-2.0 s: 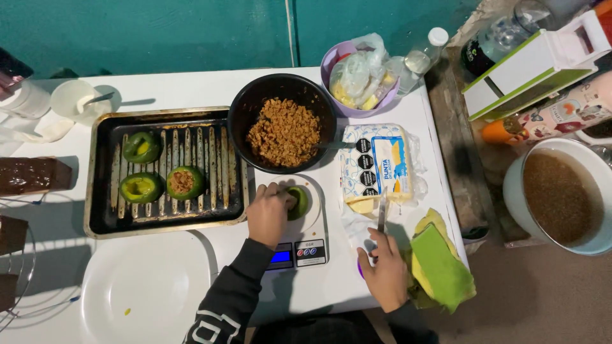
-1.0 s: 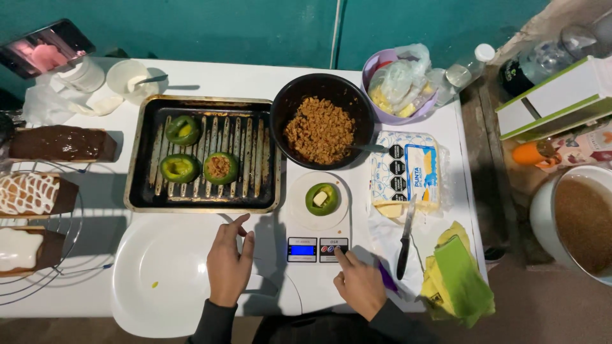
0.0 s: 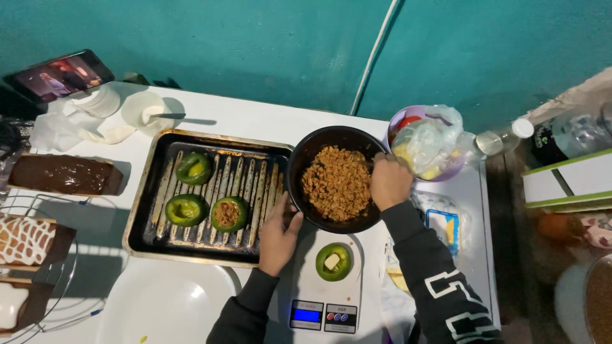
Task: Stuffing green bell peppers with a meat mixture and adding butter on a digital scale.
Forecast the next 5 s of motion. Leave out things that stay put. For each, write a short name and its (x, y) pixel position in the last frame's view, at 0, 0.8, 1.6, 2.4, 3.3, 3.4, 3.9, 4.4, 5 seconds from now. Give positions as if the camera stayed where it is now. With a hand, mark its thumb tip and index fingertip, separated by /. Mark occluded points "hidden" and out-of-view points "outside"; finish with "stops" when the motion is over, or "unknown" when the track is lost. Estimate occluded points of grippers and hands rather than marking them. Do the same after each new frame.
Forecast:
metal spoon: (368, 211) (337, 199) (334, 197) (356, 204) (367, 207) (368, 207) (362, 208) (368, 225) (363, 263)
left hand: (300, 216)/(285, 193) (307, 212)/(289, 185) (308, 215)/(289, 187) (331, 294)/(326, 239) (335, 290)/(338, 238) stops
right hand: (381, 168)/(378, 165) (347, 193)/(344, 195) (347, 195)/(341, 195) (362, 209)/(364, 202) (375, 214)/(376, 207) (374, 214)/(375, 206) (370, 213)/(373, 207) (380, 231)/(380, 224) (376, 265)/(373, 260)

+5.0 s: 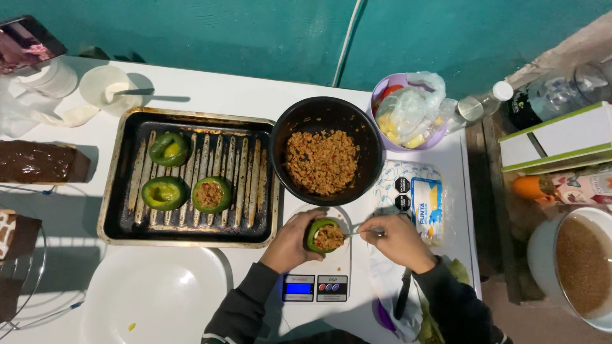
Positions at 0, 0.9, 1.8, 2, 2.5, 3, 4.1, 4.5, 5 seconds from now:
metal spoon: (350, 234) (346, 229) (349, 234) (351, 240) (343, 248) (343, 247) stops
right hand: (363, 236)/(360, 231) (358, 226)/(356, 227) (370, 244)/(367, 241) (371, 258)/(367, 252) (362, 264)/(358, 258) (362, 269)/(357, 252) (367, 250)/(361, 240) (364, 251)/(356, 243) (360, 241)/(350, 236)

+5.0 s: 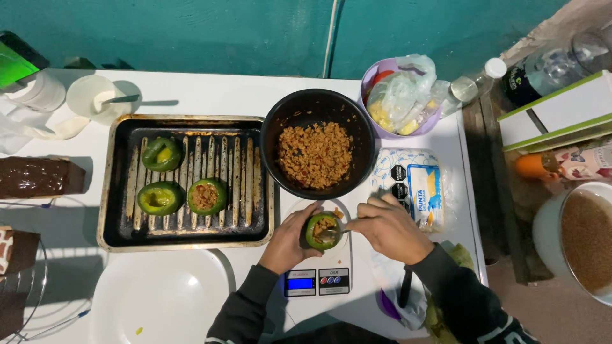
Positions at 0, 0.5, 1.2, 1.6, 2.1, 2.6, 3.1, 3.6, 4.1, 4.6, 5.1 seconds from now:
metal spoon: (339, 232) (341, 234) (348, 230) (341, 238) (346, 238) (372, 227) (359, 226) (345, 235) (341, 234) (346, 222) (314, 169)
left hand: (322, 260)/(318, 201) (322, 258)/(316, 201) (322, 258)/(314, 199) (323, 258)/(313, 200) (322, 259)/(315, 201) (338, 239)/(335, 208) (347, 232)/(340, 207) (301, 247)/(301, 219) (317, 249)/(300, 207) (318, 247)/(298, 205) (294, 224)/(281, 198)
right hand: (358, 230)/(348, 225) (359, 242)/(354, 234) (370, 254)/(362, 237) (365, 259)/(355, 242) (367, 253)/(362, 241) (388, 238)/(384, 230) (376, 234)/(373, 229) (370, 255)/(362, 239) (360, 252)/(351, 238) (368, 236)/(356, 223) (328, 178)/(317, 171)

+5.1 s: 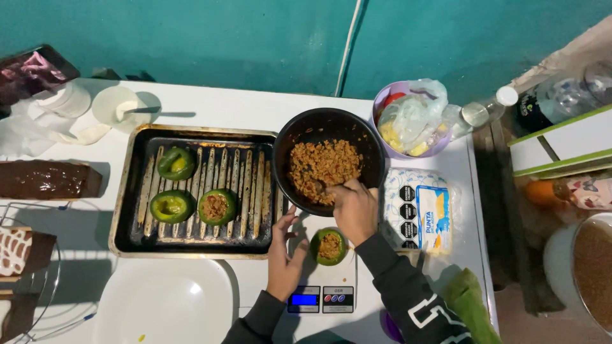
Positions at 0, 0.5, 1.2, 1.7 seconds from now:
metal spoon: (326, 188) (320, 191) (352, 197) (352, 258)
left hand: (305, 241)/(293, 215) (306, 244)/(294, 218) (304, 253)/(290, 226) (325, 272)/(307, 229)
right hand: (339, 197)/(329, 190) (331, 194)/(325, 188) (362, 205)/(358, 196) (372, 259)/(367, 252)

